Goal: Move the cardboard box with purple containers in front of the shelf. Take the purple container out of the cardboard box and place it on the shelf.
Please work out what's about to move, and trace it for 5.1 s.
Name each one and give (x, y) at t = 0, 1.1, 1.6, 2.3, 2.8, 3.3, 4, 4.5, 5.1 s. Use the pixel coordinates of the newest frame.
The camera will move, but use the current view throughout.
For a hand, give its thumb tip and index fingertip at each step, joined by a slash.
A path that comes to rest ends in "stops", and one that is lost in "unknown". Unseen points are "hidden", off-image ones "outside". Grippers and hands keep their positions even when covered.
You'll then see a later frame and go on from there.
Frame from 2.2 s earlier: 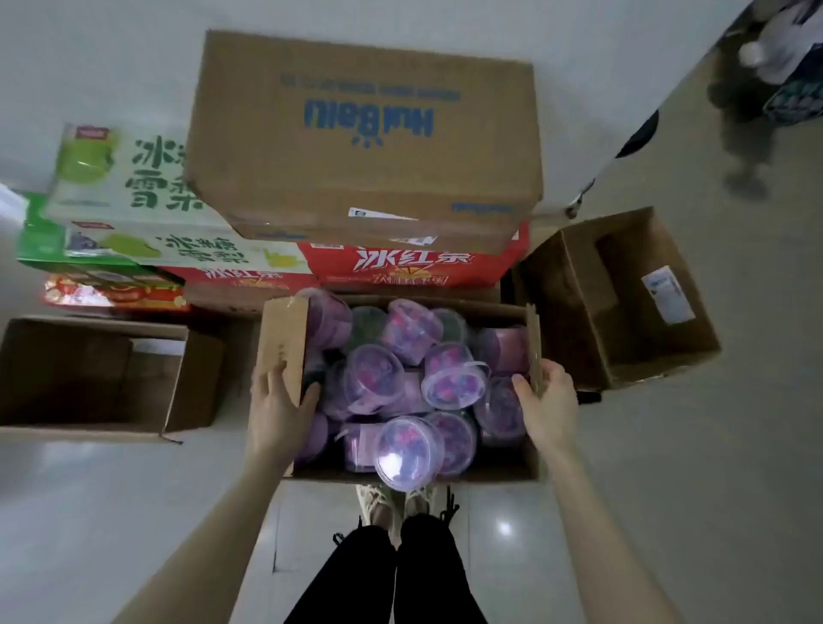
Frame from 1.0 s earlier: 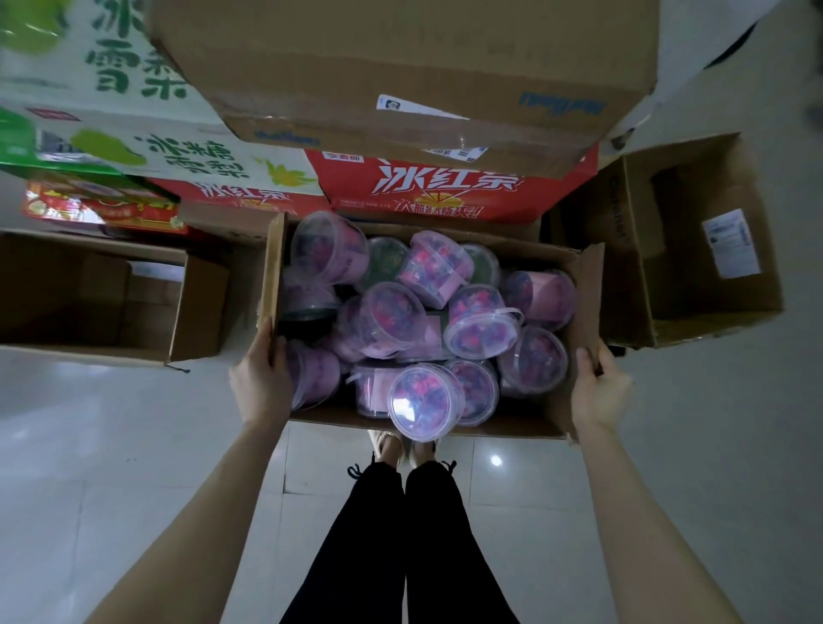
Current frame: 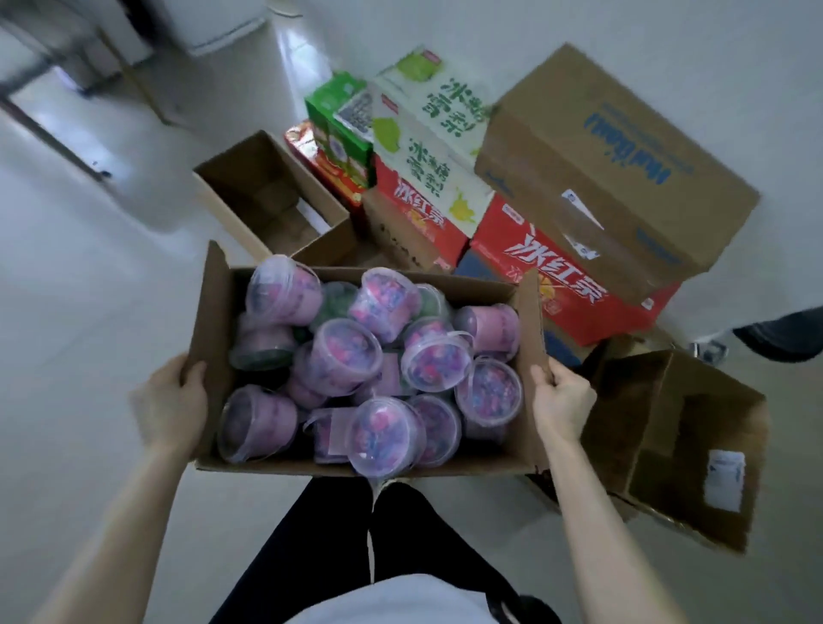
open cardboard box: (370, 369) outside outside outside hidden hidden outside outside outside
purple lidded plastic tub: (342, 356) outside outside outside hidden hidden outside outside outside
purple lidded plastic tub: (435, 355) outside outside outside hidden hidden outside outside outside
purple lidded plastic tub: (385, 436) outside outside outside outside outside outside outside outside
purple lidded plastic tub: (489, 392) outside outside outside outside outside outside outside outside
purple lidded plastic tub: (436, 430) outside outside outside outside outside outside outside outside
purple lidded plastic tub: (331, 435) outside outside outside outside outside outside outside outside
purple lidded plastic tub: (284, 292) outside outside outside hidden hidden outside outside outside
purple lidded plastic tub: (385, 304) outside outside outside outside outside outside outside outside
left hand: (195, 364)/(193, 360) outside outside outside unknown
right hand: (536, 367)/(544, 356) outside outside outside outside unknown

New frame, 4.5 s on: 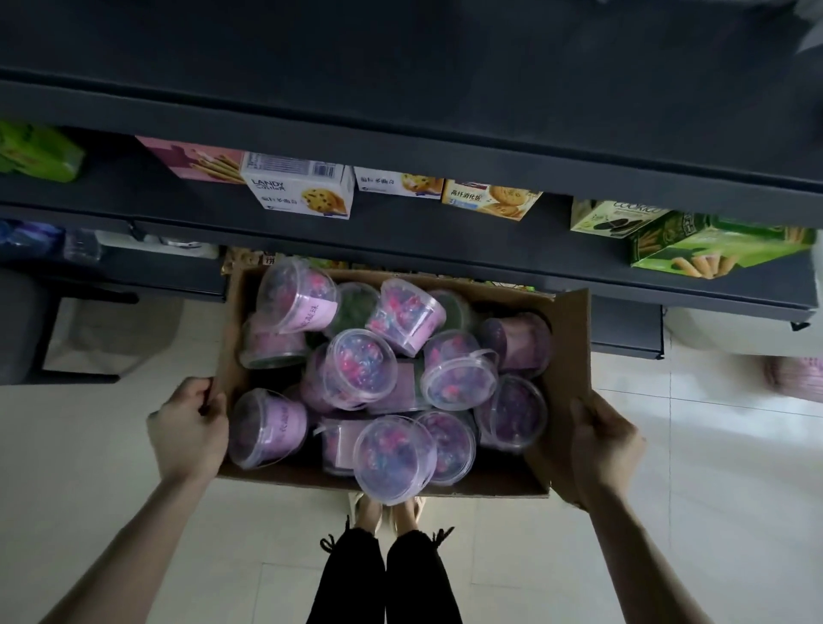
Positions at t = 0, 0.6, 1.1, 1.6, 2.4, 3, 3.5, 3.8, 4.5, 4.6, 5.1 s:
purple lidded plastic tub: (359, 368) (362, 368) (361, 368) (365, 357) (254, 376) hidden hidden hidden hidden hidden hidden
purple lidded plastic tub: (458, 372) (463, 372) (462, 372) (456, 354) (398, 377) hidden hidden hidden hidden hidden hidden
left hand: (213, 393)/(212, 390) (218, 386)/(209, 377) (178, 434)/(181, 376) (387, 399)/(342, 321) (277, 414)/(241, 318) unknown
right hand: (577, 404)/(573, 421) (577, 400)/(570, 394) (556, 433)/(557, 408) (429, 359)/(492, 327) (371, 393)/(448, 323) unknown

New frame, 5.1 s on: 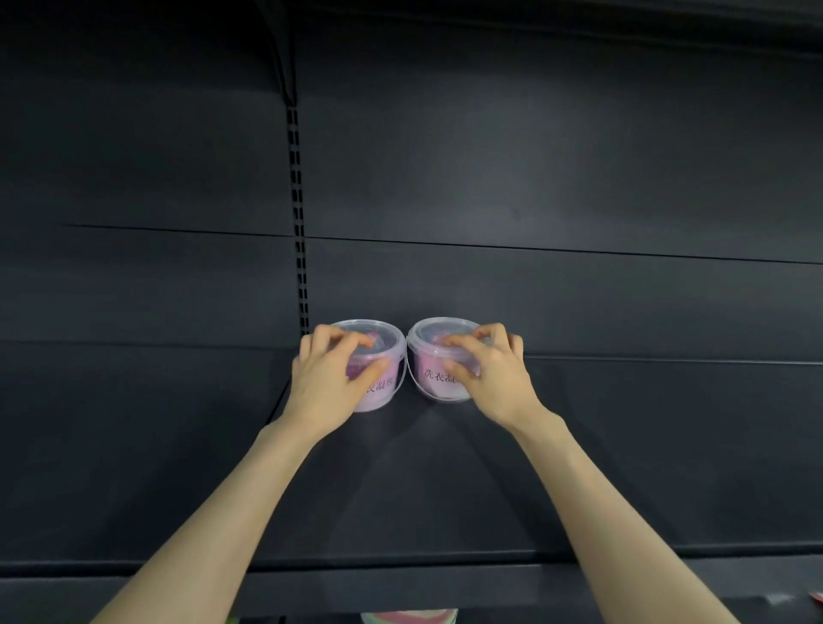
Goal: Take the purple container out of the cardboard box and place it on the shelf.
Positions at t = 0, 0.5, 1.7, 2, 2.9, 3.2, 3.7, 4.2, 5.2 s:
purple lidded plastic tub: (364, 364) (366, 346) stops
purple lidded plastic tub: outside outside outside outside outside outside outside outside (675, 420)
purple lidded plastic tub: outside outside outside outside outside outside outside outside (745, 420)
left hand: (381, 361)/(372, 341) (378, 343)/(366, 329) outside outside outside outside outside outside (700, 411)/(656, 387)
right hand: (446, 360)/(441, 336) (443, 342)/(438, 321) outside outside outside outside outside outside (708, 416)/(701, 379)

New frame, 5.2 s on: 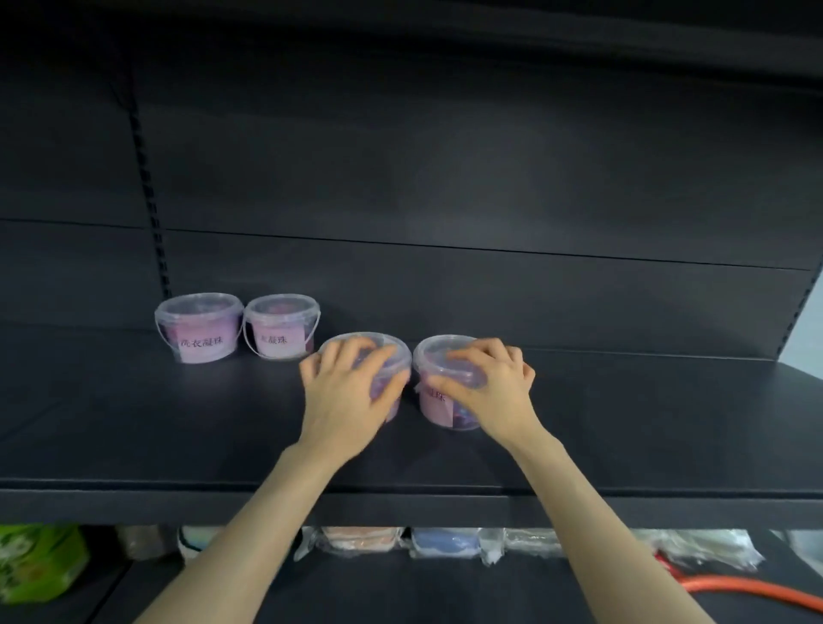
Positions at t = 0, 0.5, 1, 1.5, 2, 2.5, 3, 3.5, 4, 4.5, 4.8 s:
purple lidded plastic tub: (365, 374) (351, 355) (362, 338) stops
purple lidded plastic tub: (451, 381) (445, 356) (433, 338) stops
left hand: (402, 371)/(392, 354) (358, 362)/(363, 340) (360, 344)/(355, 331) (359, 350)/(357, 328) (404, 405)/(396, 400) outside outside outside outside outside outside
right hand: (429, 379)/(444, 350) (447, 361)/(445, 338) (437, 337)/(440, 323) (439, 335)/(443, 316) (486, 392)/(488, 395) outside outside outside outside outside outside

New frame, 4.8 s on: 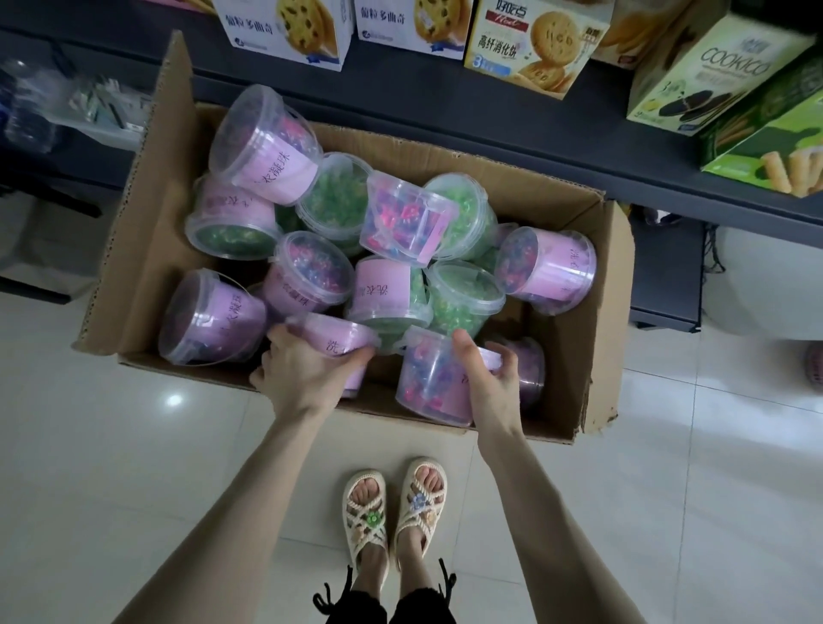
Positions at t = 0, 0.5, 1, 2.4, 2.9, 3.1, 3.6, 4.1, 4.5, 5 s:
purple lidded plastic tub: (444, 377) (784, 436) hidden hidden hidden hidden hidden hidden hidden hidden
purple lidded plastic tub: (329, 351) (598, 456) hidden hidden hidden hidden hidden hidden hidden hidden
right hand: (456, 334)/(477, 340) outside unknown

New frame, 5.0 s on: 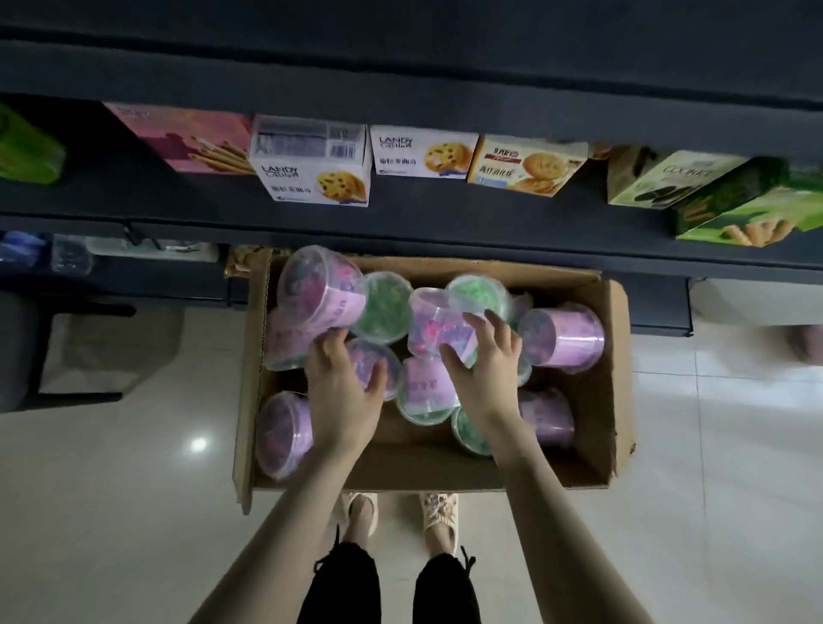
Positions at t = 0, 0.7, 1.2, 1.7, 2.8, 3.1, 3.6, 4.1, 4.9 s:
purple lidded plastic tub: (321, 288) (339, 310) (636, 505) hidden hidden hidden hidden hidden hidden
purple lidded plastic tub: (441, 323) (445, 334) outside hidden hidden hidden hidden hidden hidden
left hand: (382, 360)/(349, 326) (338, 320)/(320, 307) (650, 507)/(596, 473) unknown
right hand: (443, 345)/(465, 312) (429, 341)/(460, 321) outside unknown

